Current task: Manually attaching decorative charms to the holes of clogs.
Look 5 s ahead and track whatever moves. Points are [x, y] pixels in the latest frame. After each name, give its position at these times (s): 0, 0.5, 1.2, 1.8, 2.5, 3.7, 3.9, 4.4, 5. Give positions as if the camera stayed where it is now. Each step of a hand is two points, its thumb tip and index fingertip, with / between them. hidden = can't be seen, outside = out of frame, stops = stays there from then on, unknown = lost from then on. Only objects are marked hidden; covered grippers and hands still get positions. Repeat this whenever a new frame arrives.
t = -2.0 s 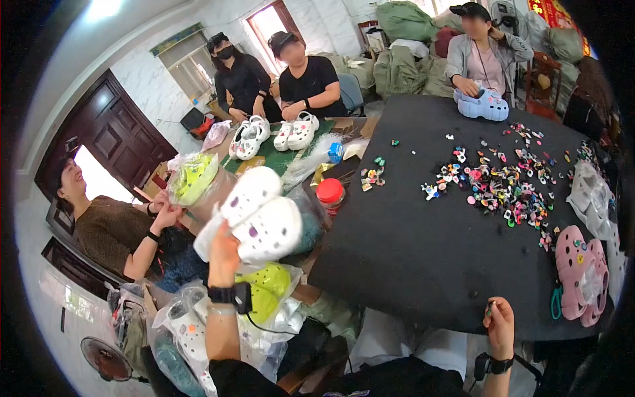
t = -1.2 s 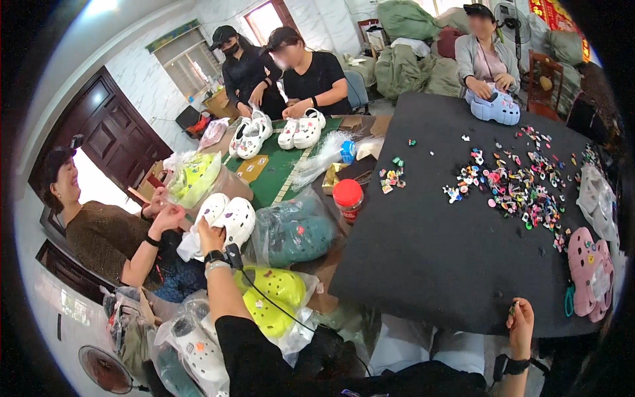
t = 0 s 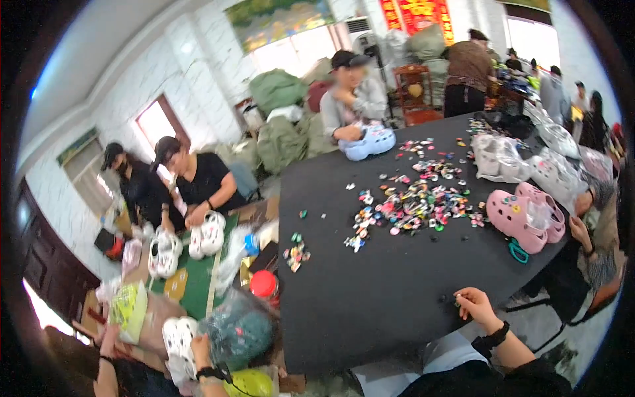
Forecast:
pair of white clogs with charms: [182, 342] hidden hidden hidden hidden [129, 311] stops
bagged teal clogs: [241, 335] [222, 318] [318, 334] [417, 302] [508, 176] [555, 129] stops
bagged lime green clogs: [128, 308] [128, 308] [128, 308] [128, 308] [128, 308] [128, 308] [128, 308] [128, 308] [247, 350]
left hand: [206, 335]/[207, 344] [155, 303]/[166, 300] [183, 328]/[198, 321] [397, 324]/[397, 322] [266, 359]/[247, 345] [248, 383]/[235, 376] outside outside [233, 354]/[225, 358]
right hand: [462, 296]/[459, 295] [450, 302]/[444, 301] [447, 280]/[436, 264] [427, 348]/[414, 301] [533, 139]/[530, 144] [495, 246]/[488, 228] [498, 258]/[490, 241] [494, 252]/[487, 236] [508, 273]/[506, 256]

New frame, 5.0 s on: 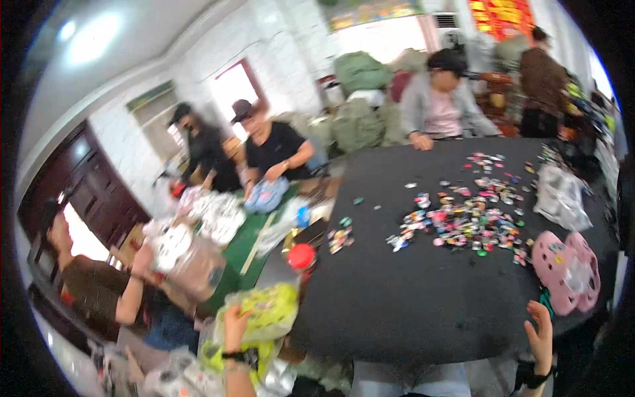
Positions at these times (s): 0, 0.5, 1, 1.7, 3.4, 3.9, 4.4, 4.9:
bagged lime green clogs: [263, 313] [293, 288] [433, 321] [444, 322] hidden [604, 203] stops
bagged lime green clogs: [233, 357] hidden hidden hidden [235, 351] [233, 335] [364, 323] [408, 335]
left hand: [250, 313]/[241, 314] [249, 327]/[241, 320] [386, 343]/[391, 342] [362, 349]/[354, 326] [231, 354]/[215, 349] [208, 339]/[207, 339] [329, 347]/[322, 338] [385, 351]/[390, 332]
right hand: [526, 327]/[532, 308] [469, 336]/[475, 311] [460, 351]/[465, 317] [434, 330]/[424, 314] [573, 238]/[573, 216] [548, 302]/[551, 268] [472, 339]/[469, 302] [424, 362]/[425, 341]

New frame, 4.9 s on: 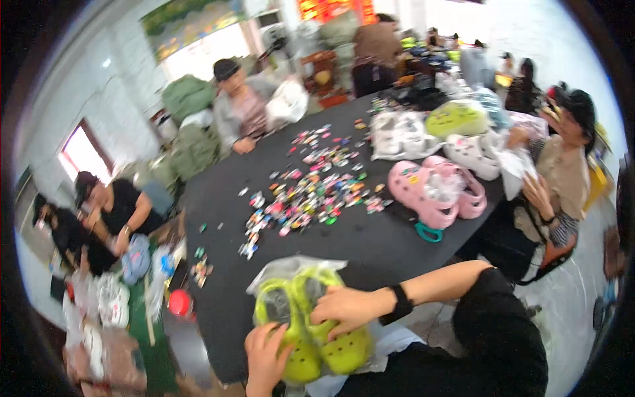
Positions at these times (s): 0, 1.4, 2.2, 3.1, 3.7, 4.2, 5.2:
bagged lime green clogs: [310, 323] [496, 107] stops
bagged white clogs: hidden hidden outside [154, 352] [319, 293] [372, 287] [449, 127]
left hand: [290, 348]/[280, 332] [225, 389]/[208, 386] outside outside [317, 355]/[315, 347] [271, 350]/[244, 329] [267, 361]/[241, 351]
right hand: [331, 340]/[318, 323] [450, 165]/[448, 149] [416, 205]/[406, 183] [364, 305]/[346, 277] [360, 347]/[353, 332] [378, 245]/[386, 240] [439, 151]/[448, 135]

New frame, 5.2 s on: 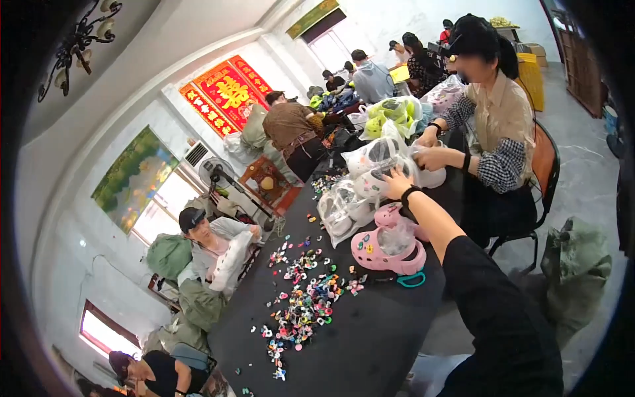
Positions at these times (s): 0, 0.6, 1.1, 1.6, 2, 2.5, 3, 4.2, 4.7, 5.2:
bagged white clogs: hidden hidden hidden hidden hidden hidden outside outside [338, 253] [366, 124]
right hand: [382, 197]/[381, 176] [375, 350]/[353, 334] [390, 347]/[376, 336] [389, 340]/[377, 329] [388, 343]/[377, 332] [389, 345]/[377, 335] [389, 349]/[375, 338] [366, 375]/[348, 366] [337, 226]/[332, 216] [359, 92]/[363, 82]

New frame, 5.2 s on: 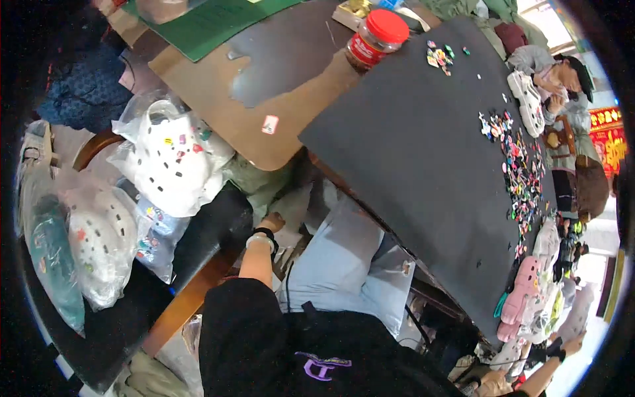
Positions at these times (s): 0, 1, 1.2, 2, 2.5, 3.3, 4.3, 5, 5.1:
bagged white clogs: [575, 313] hidden hidden [554, 295] stops
white clogs in a frosted bag: [290, 213] [291, 214] [294, 207] [418, 275] [488, 330] [572, 333] hidden hidden hidden
left hand: [291, 221]/[287, 216] [307, 241]/[305, 236] [303, 228]/[298, 226] [236, 295]/[221, 303] [443, 361]/[477, 282] [465, 272]/[508, 203] [378, 153]/[379, 127] [418, 177]/[419, 157] [417, 178]/[419, 158]
right hand: [588, 332]/[587, 336] [527, 320]/[538, 311] [537, 353]/[546, 345] [374, 336]/[379, 302] [436, 357]/[432, 337] [567, 310]/[564, 312] [530, 335]/[536, 337] [519, 300]/[527, 296] [517, 298]/[525, 292]

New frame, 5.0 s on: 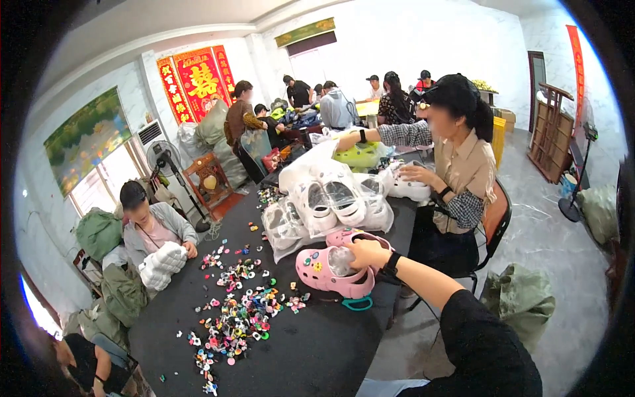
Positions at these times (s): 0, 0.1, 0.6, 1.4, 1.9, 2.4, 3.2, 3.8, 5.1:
pair of pink clogs with charms: [340, 264] [341, 265] [338, 263] outside outside outside outside stops
small red charm: hidden hidden hidden hidden hidden hidden [298, 388] [298, 388] [293, 360]
right hand: [352, 264]/[345, 249] [350, 266]/[343, 251] [348, 258]/[352, 253] outside [314, 368]/[286, 356] outside/[335, 387] outside outside/[310, 393] [301, 361]/[290, 353]

